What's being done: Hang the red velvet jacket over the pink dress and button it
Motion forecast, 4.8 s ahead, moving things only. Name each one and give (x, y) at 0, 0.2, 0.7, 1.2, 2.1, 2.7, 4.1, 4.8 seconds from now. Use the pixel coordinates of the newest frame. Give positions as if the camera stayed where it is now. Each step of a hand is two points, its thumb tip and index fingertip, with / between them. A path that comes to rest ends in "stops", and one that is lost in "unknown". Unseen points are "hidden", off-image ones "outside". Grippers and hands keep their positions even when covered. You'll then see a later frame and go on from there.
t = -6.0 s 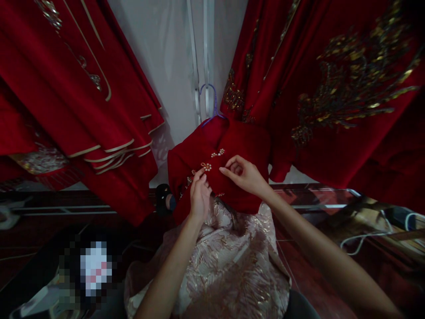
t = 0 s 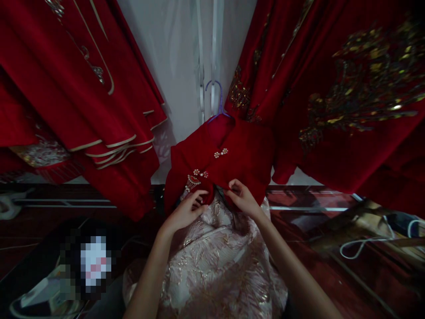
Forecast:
left hand: (206, 203)/(208, 193) (207, 205)/(209, 196) (207, 200)/(206, 198) (210, 206)/(210, 200) (210, 204)/(206, 197) (211, 203)/(208, 203) (218, 161)/(217, 156) (223, 156)/(224, 155)
right hand: (227, 191)/(231, 190) (225, 202)/(227, 198) (214, 207)/(217, 200) (217, 200)/(215, 193) (228, 191)/(225, 188) (216, 203)/(216, 201) (230, 210)/(228, 206) (233, 197)/(227, 194)

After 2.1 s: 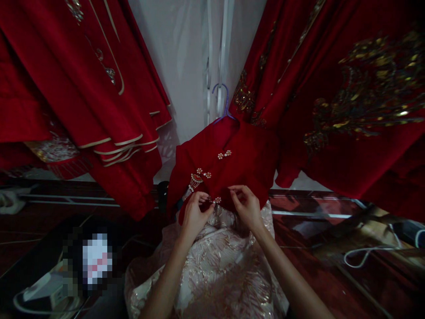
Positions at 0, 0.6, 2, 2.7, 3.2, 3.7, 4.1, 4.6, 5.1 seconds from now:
red velvet jacket: (224, 162) (224, 162) (227, 166) (231, 168) (228, 167) (217, 144) (200, 155) (185, 173) (185, 173)
pink brocade dress: (217, 262) (217, 262) (217, 262) (217, 262) (217, 262) (217, 262) (223, 235) (224, 235) (221, 239)
left hand: (213, 204)/(210, 198) (215, 204)/(212, 203) (222, 163)/(222, 157) (228, 157)/(229, 156) (218, 155)/(213, 161) unknown
right hand: (232, 192)/(229, 189) (220, 204)/(219, 202) (233, 211)/(232, 207) (237, 198)/(231, 196) (222, 146)/(230, 140) (262, 128)/(268, 135) (274, 130)/(268, 137) (275, 134)/(271, 133) (289, 160)/(287, 161)

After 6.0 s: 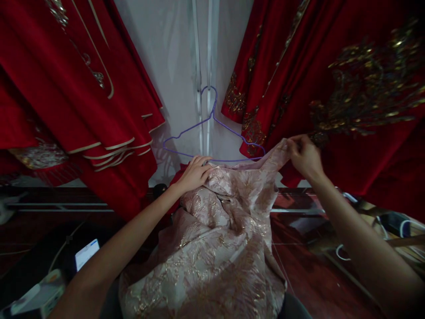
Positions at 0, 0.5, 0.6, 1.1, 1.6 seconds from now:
left hand: (211, 171)/(213, 172) (212, 170)/(215, 172) (211, 170)/(214, 172) (213, 163)/(218, 164) (166, 159)/(167, 162)
right hand: (291, 143)/(289, 141) (285, 141)/(284, 140) (281, 140)/(280, 139) (250, 136)/(250, 138) (256, 130)/(258, 132)

